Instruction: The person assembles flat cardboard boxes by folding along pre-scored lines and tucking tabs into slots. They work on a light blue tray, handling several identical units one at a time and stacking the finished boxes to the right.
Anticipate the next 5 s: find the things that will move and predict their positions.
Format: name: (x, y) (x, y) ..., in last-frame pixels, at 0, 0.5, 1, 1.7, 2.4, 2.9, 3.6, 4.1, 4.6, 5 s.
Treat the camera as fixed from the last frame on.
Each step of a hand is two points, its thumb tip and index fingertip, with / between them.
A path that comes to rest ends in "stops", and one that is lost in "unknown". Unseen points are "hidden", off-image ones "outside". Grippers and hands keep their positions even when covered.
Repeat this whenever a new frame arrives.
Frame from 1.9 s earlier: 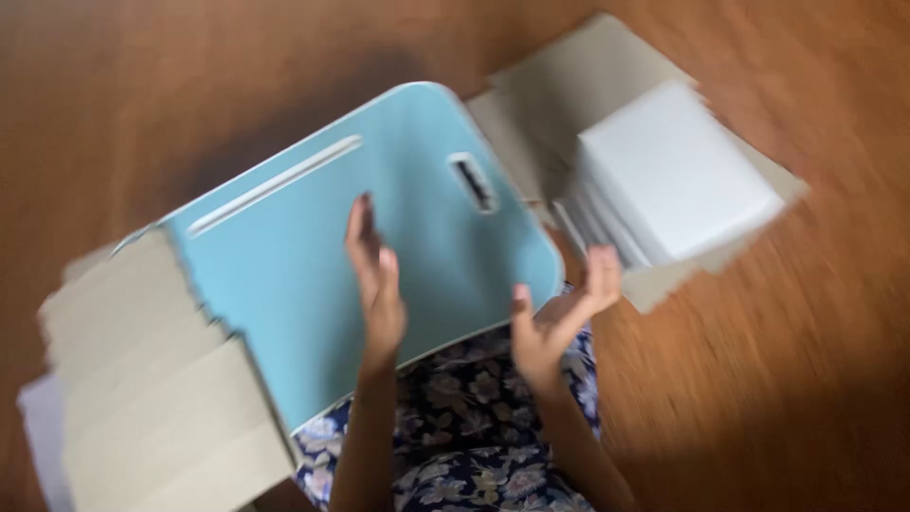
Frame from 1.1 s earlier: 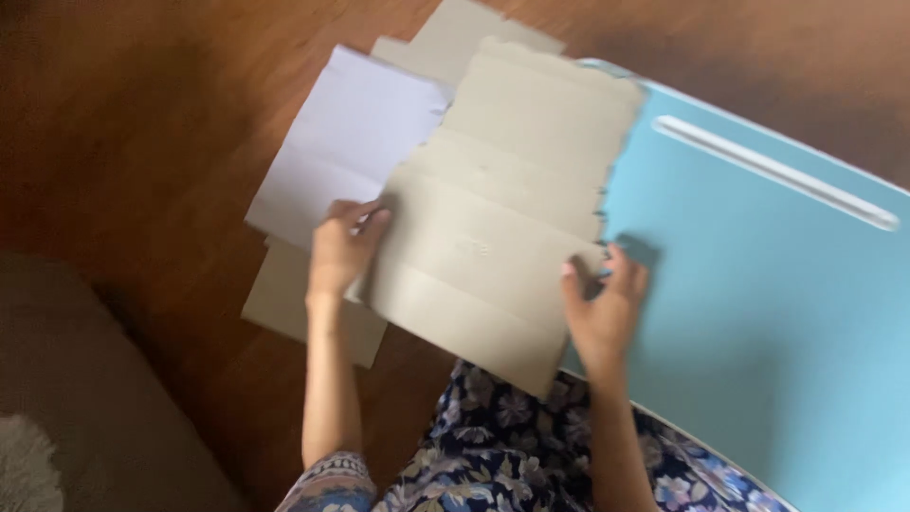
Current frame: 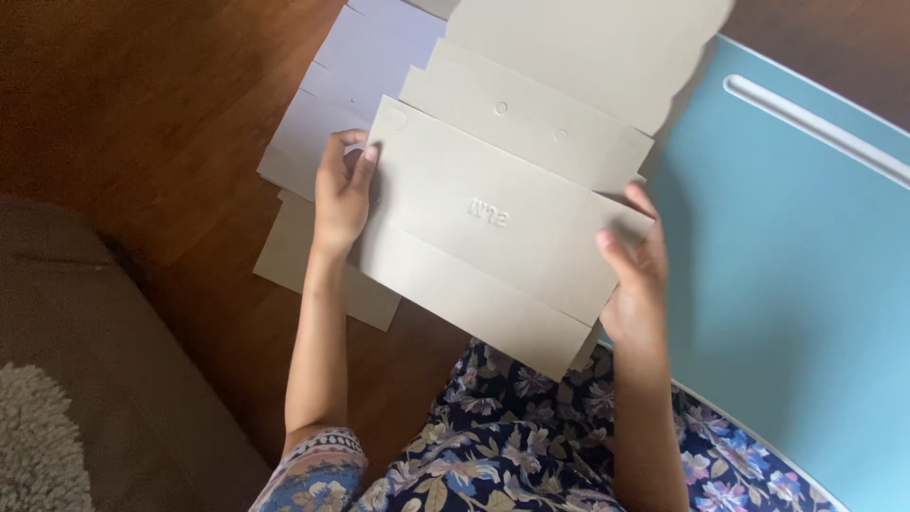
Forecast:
scalloped cardboard box blank: (519, 159) (903, 319) outside outside outside outside outside outside outside outside
left hand: (367, 150)/(367, 141) (615, 255)/(644, 157) (709, 320)/(715, 248) (693, 351)/(693, 281) (767, 396)/(784, 344) (724, 349)/(774, 332) (760, 268)/(726, 212) (845, 289)/(809, 243) (796, 334)/(828, 271) (789, 328)/(809, 268)
right hand: (606, 223)/(639, 181) outside (855, 476)/outside (843, 444)/outside (759, 410)/(846, 394) (777, 394)/(835, 384) outside outside (807, 326)/(888, 314) (815, 308)/(883, 309)

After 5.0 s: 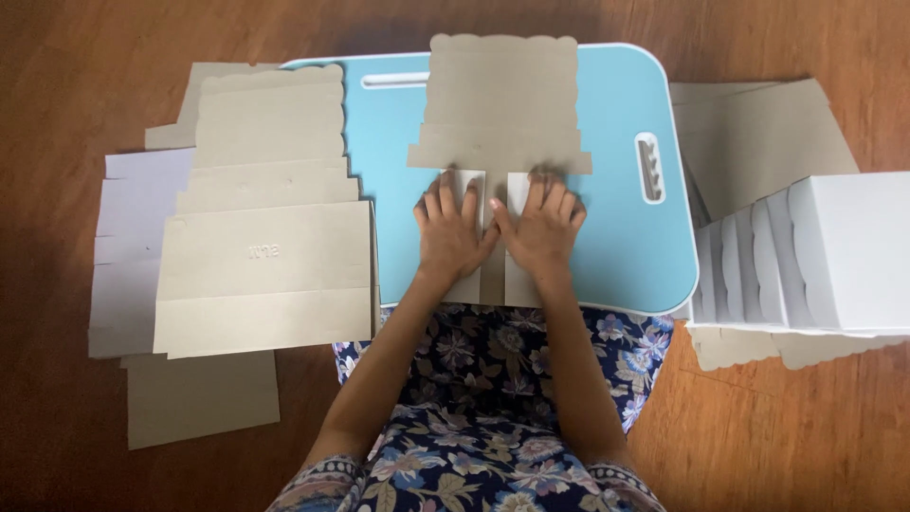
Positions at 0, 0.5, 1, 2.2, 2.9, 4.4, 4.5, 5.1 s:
scalloped cardboard box blank: (499, 168) (493, 159) (478, 149) (480, 161) (495, 209) (481, 226) stops
left hand: (496, 228)/(473, 185) (404, 125)/(388, 135) (422, 135)/(376, 119) (482, 157)/(444, 121) (430, 155)/(405, 145) (452, 157)/(439, 138) (453, 154)/(438, 145) (481, 157)/(438, 117)
right hand: (493, 206)/(534, 180) (570, 135)/(593, 135) (537, 151)/(568, 137) (483, 152)/(511, 128) (539, 147)/(549, 148) (490, 174)/(488, 130) (503, 156)/(504, 127) (498, 152)/(520, 116)

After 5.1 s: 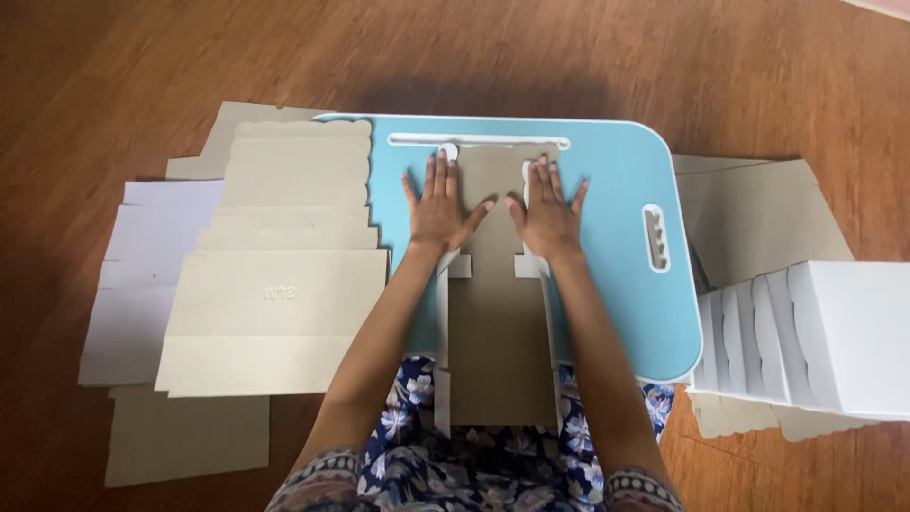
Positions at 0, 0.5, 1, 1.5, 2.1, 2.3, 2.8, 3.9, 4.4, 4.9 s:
left hand: (493, 204)/(454, 164) (446, 150)/(447, 133) (449, 159)/(441, 142) (456, 158)/(474, 147) (449, 155)/(452, 151) (452, 149)/(452, 143) (486, 163)/(453, 141) (445, 144)/(441, 138) (401, 124)/(401, 126) (499, 244)/(466, 208)
right hand: (509, 200)/(531, 168) (503, 201)/(531, 167) (502, 199)/(531, 163) (502, 198)/(531, 164) (502, 198)/(531, 164) (500, 199)/(529, 165) (528, 159)/(536, 160) (517, 154)/(527, 136) (599, 137)/(581, 128) (500, 248)/(529, 210)

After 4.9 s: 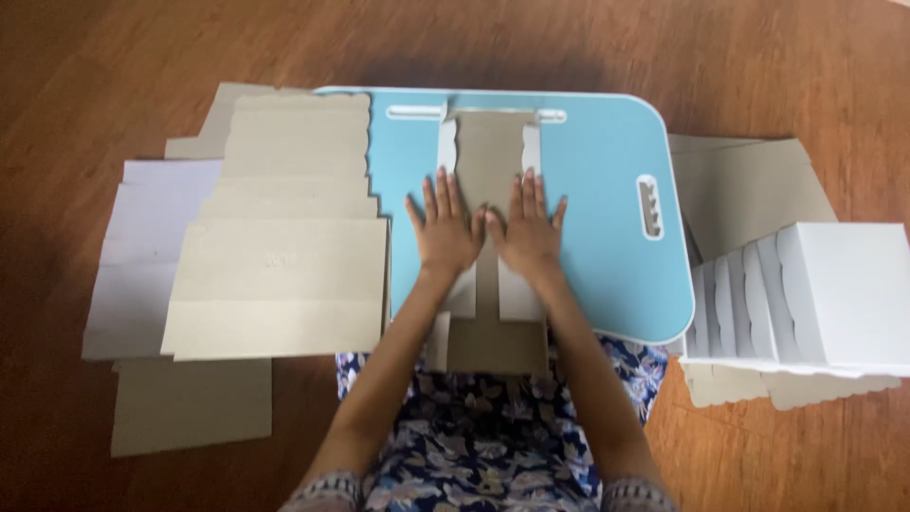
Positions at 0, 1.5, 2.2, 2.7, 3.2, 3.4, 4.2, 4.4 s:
scalloped cardboard box blank: (489, 235) (502, 231) (504, 205) (502, 205) (501, 195) (501, 190) stops
left hand: (485, 212)/(453, 177) (459, 267)/(466, 228) (499, 120)/(484, 90) (488, 253)/(471, 244) (454, 297)/(432, 298) (448, 239)/(431, 249) (492, 290)/(500, 263) (496, 287)/(505, 262)
right hand: (486, 217)/(515, 179) (602, 240)/(631, 197) (529, 125)/(546, 99) (494, 266)/(508, 198) (562, 298)/(558, 294) (565, 247)/(567, 238) (495, 306)/(504, 266) (508, 285)/(504, 267)

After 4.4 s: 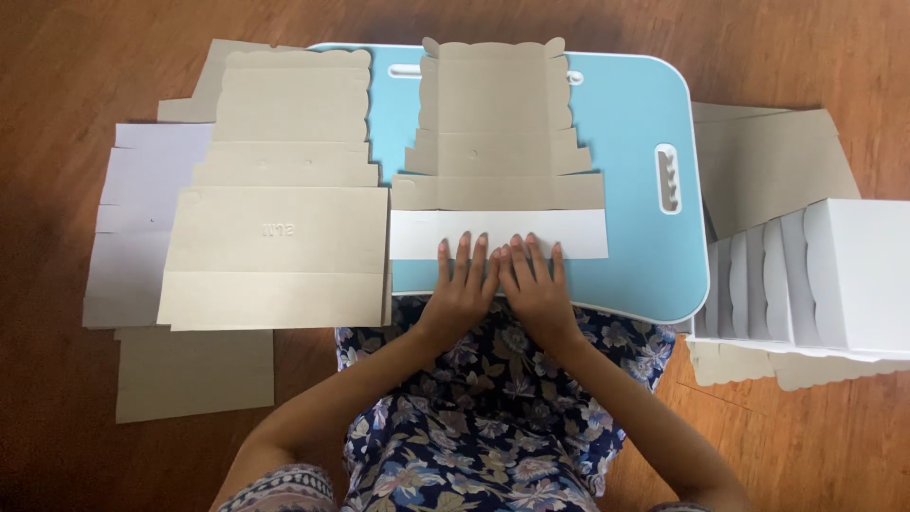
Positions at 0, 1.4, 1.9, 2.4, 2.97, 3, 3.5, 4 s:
scalloped cardboard box blank: (496, 165) (498, 162) (497, 162) (525, 224) (534, 160) (533, 158) (518, 146) (507, 165)
left hand: (493, 273)/(502, 248) (470, 256)/(489, 253) (468, 262)/(465, 257) (452, 311)/(458, 304) (444, 160)/(424, 150) (443, 157)/(423, 148) (436, 139)/(414, 140) (486, 231)/(493, 187)
right hand: (506, 270)/(502, 252) (527, 263)/(531, 259) (541, 255)/(541, 259) (595, 320)/(588, 307) (620, 148)/(668, 126) (620, 141)/(673, 116) (537, 194)/(513, 160) (502, 249)/(499, 192)

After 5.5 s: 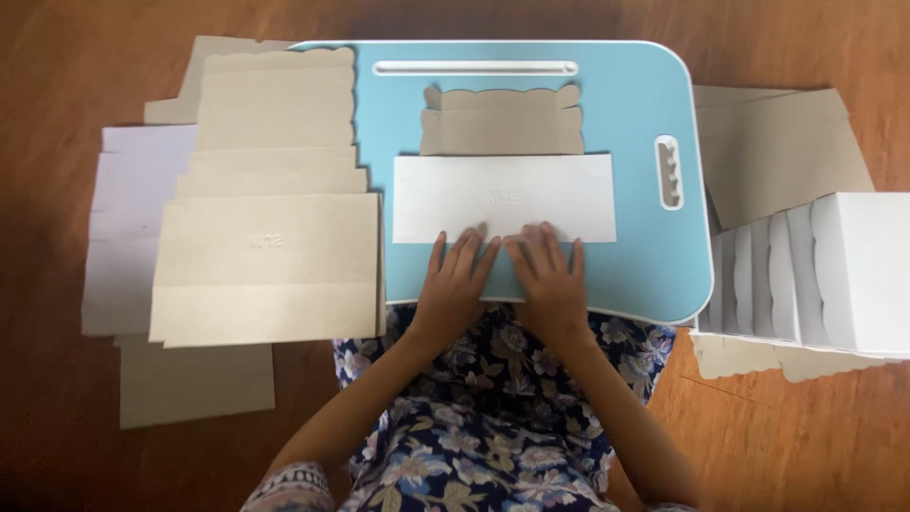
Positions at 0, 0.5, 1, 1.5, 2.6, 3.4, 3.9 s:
scalloped cardboard box blank: (503, 171) (507, 173) (506, 177) (510, 177) (506, 173) (495, 236) (489, 256)
left hand: (485, 271)/(501, 238) (492, 265)/(502, 239) (479, 270)/(483, 248) (486, 285)/(485, 241) (479, 221)/(476, 134) (452, 359)/(466, 309) (485, 339)/(492, 309)
right hand: (514, 286)/(507, 242) (519, 271)/(517, 241) (515, 271)/(528, 241) (514, 275)/(543, 246) (542, 232)/(559, 151) (545, 312)/(536, 273) (497, 274)/(524, 180)

